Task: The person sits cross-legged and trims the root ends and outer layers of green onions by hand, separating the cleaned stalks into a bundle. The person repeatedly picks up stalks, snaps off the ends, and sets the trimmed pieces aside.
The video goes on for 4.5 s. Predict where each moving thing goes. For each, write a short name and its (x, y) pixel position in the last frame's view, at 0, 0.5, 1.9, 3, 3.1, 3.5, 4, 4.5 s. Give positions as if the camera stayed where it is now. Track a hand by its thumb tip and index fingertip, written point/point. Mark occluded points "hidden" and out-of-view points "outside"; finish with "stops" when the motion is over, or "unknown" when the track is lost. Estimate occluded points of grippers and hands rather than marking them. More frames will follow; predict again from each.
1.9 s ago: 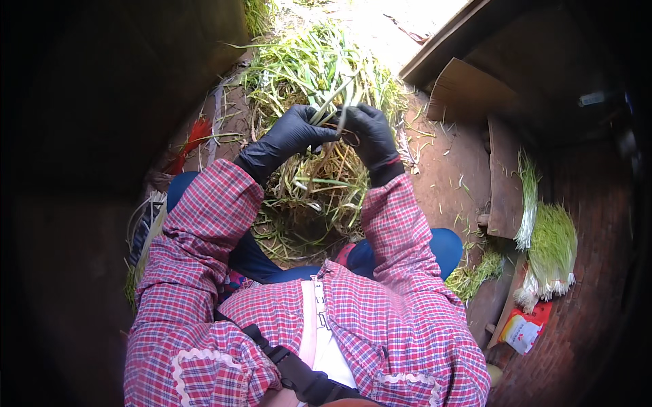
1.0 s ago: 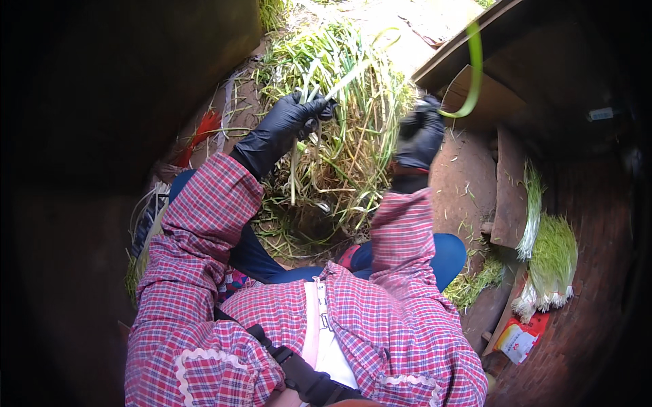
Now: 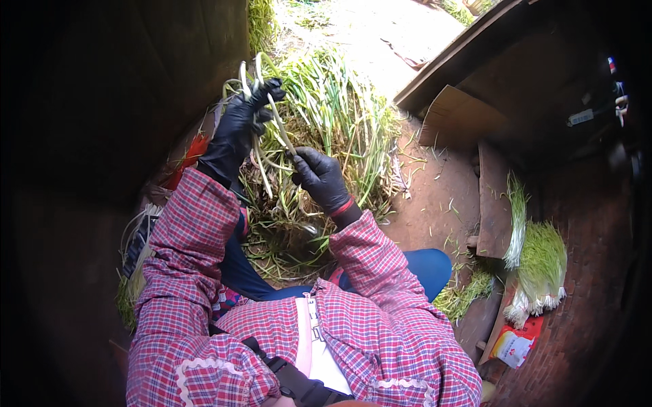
bundle of peeled green onions: (250, 107) (233, 120) (204, 142) (320, 157) (325, 163) (321, 166) (283, 159) (265, 150)
green onion stalk: (277, 117) (241, 130) hidden hidden hidden hidden hidden hidden
green onion stalk: hidden hidden (362, 142) (396, 159) (367, 176) (335, 178) (321, 170) (295, 149)
left hand: (266, 86)/(275, 86) (230, 88)/(248, 83) (195, 154)/(224, 147) (338, 135)/(342, 138) (344, 149)/(343, 149) (339, 179)/(332, 173) (293, 139)/(300, 143) (272, 117)/(277, 119)
right hand: (293, 159)/(289, 153) (320, 187)/(322, 183) (366, 160)/(365, 149) (389, 175)/(390, 171) (365, 190)/(363, 180) (332, 199)/(337, 189) (376, 166)/(368, 166) (314, 198)/(314, 174)

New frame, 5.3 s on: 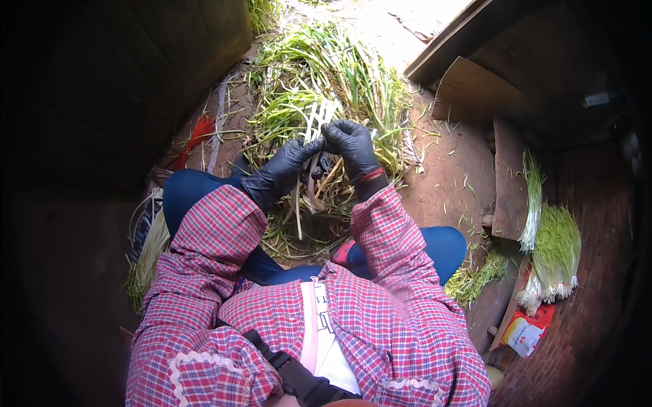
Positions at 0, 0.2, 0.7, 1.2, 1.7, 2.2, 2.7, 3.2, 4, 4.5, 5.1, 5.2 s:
bundle of peeled green onions: (310, 137) (309, 141) (278, 124) (326, 166) (327, 168) (251, 121) (277, 142) (298, 142) (294, 131) (298, 140) (220, 120) (241, 128)
green onion stalk: (320, 142) (319, 145) (297, 165) hidden hidden hidden hidden hidden hidden hidden hidden hidden
green onion stalk: hidden hidden hidden hidden hidden (349, 137) (393, 143) (319, 163) (354, 152) (317, 124) (277, 145) (282, 141)
left hand: (321, 139)/(329, 150) (319, 140)/(331, 148) (284, 113)/(295, 125) (341, 175)/(340, 176) (337, 175)/(341, 183) (230, 85)/(246, 82) (276, 111)/(292, 106) (320, 147)/(316, 145) (309, 143)/(316, 138) (315, 145)/(321, 142) (218, 97)/(227, 96) (236, 101)/(246, 100)
right hand: (325, 128)/(323, 129) (328, 132)/(327, 137) (341, 250)/(340, 243) (342, 148)/(346, 133) (355, 129)/(354, 128) (354, 154)/(361, 149) (382, 170)/(380, 139) (320, 186)/(317, 175) (384, 131)/(379, 126) (315, 111)/(309, 107) (364, 203)/(367, 181) (329, 190)/(332, 165)

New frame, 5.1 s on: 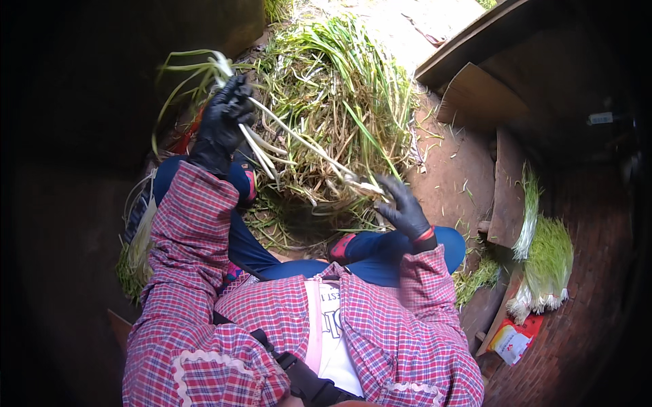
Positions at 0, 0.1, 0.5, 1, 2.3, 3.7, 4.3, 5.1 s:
bundle of peeled green onions: (232, 102) (254, 112) (274, 135) (174, 230) (310, 219) (219, 53) (280, 62) (279, 76)
green onion stalk: (290, 132) (295, 128) (293, 159) hidden hidden hidden hidden hidden
left hand: (232, 78)/(242, 77) (251, 84)/(262, 83) (276, 103)/(287, 113) (160, 261)/(165, 264) (304, 220)/(313, 226) (204, 32)/(216, 38) (288, 42)/(310, 28) (290, 52)/(309, 56)
right hand: (373, 199)/(377, 177) (340, 183)/(345, 158) (304, 199)/(293, 187) (330, 214)/(327, 206) (313, 243)/(307, 249) (366, 130)/(384, 120) (353, 166)/(357, 140) (379, 122)/(379, 116)

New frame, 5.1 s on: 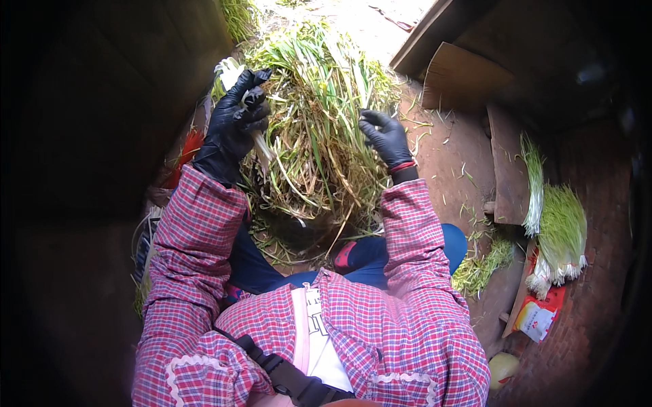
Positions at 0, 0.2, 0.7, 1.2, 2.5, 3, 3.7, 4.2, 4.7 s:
bundle of peeled green onions: (242, 104) (248, 108) (269, 110) (298, 117) (255, 115) (259, 120) (154, 112) (226, 119) (252, 127)
thin green onion stalk: hidden (371, 132) (391, 122) (338, 118) (289, 123) hidden hidden hidden hidden
green onion stalk: hidden hidden hidden hidden hidden hidden (370, 104) (348, 134) (402, 231)
left hand: (248, 77)/(268, 76) (253, 77)/(272, 79) (285, 98)/(298, 99) (330, 139)/(329, 127) (268, 98)/(276, 96) (276, 102)/(292, 101) (140, 92)/(146, 85) (226, 89)/(248, 80) (264, 109)/(280, 103)
right hand: (361, 126)/(361, 120) (369, 141)/(370, 136) (387, 139)/(384, 133) (333, 125)/(336, 121) (297, 151)/(287, 158) (332, 171)/(327, 164) (360, 113)/(363, 114) (353, 155)/(350, 138) (389, 286)/(377, 269)

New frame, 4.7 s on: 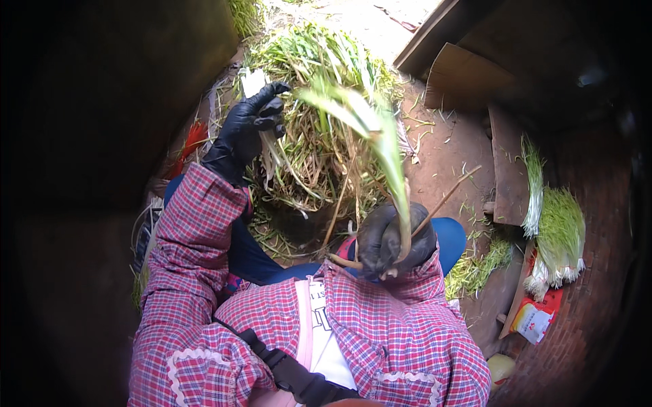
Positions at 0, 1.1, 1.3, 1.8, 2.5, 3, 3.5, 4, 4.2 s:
bundle of peeled green onions: (259, 107) (276, 112) (260, 101) (289, 113) (280, 113) (259, 107) (264, 111) (246, 104) (275, 100)
green onion stalk: (399, 198) (318, 138) (310, 135) (321, 145) (300, 148) (291, 130) (306, 140) (299, 130) (305, 118)
left hand: (271, 91)/(286, 86) (308, 113)/(305, 109) (293, 99)/(291, 100) (316, 126)/(310, 116) (301, 113)/(304, 116) (269, 93)/(280, 91) (268, 93)/(279, 96) (242, 79)/(254, 77) (291, 91)/(297, 85)
right hand: (388, 253)/(376, 235) (337, 154)/(333, 150) (354, 194)/(357, 188) (357, 136)/(355, 133) (320, 170)/(321, 163) (310, 176)/(302, 157) (337, 186)/(328, 176) (357, 172)/(366, 137) (307, 138)/(307, 139)

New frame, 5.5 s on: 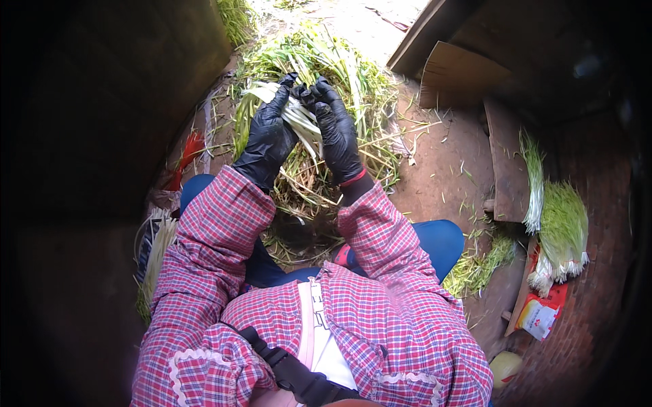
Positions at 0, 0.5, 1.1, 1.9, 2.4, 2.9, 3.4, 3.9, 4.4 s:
bundle of peeled green onions: (293, 114) (282, 118) (234, 114) (285, 123) (257, 105) (244, 104) (298, 137) (208, 118) (196, 116)
green onion stalk: hidden hidden (372, 127) (330, 146) (305, 134) (291, 126) (313, 153) hidden hidden
handful of untrimmed green onions: hidden hidden hidden hidden hidden hidden hidden (359, 117) (309, 121)
left hand: (284, 87)/(294, 76) (280, 94)/(296, 87) (227, 85)/(252, 71) (308, 130)/(311, 125) (274, 99)/(279, 100) (257, 87)/(268, 88) (315, 142)/(319, 142) (202, 98)/(218, 98) (168, 86)/(185, 84)
right hand: (318, 104)/(318, 85) (306, 145)/(307, 145) (362, 129)/(358, 129) (323, 168)/(326, 145) (376, 128)/(363, 134) (320, 172)/(326, 145) (324, 147)/(322, 148) (351, 119)/(358, 115) (319, 145)/(321, 112)

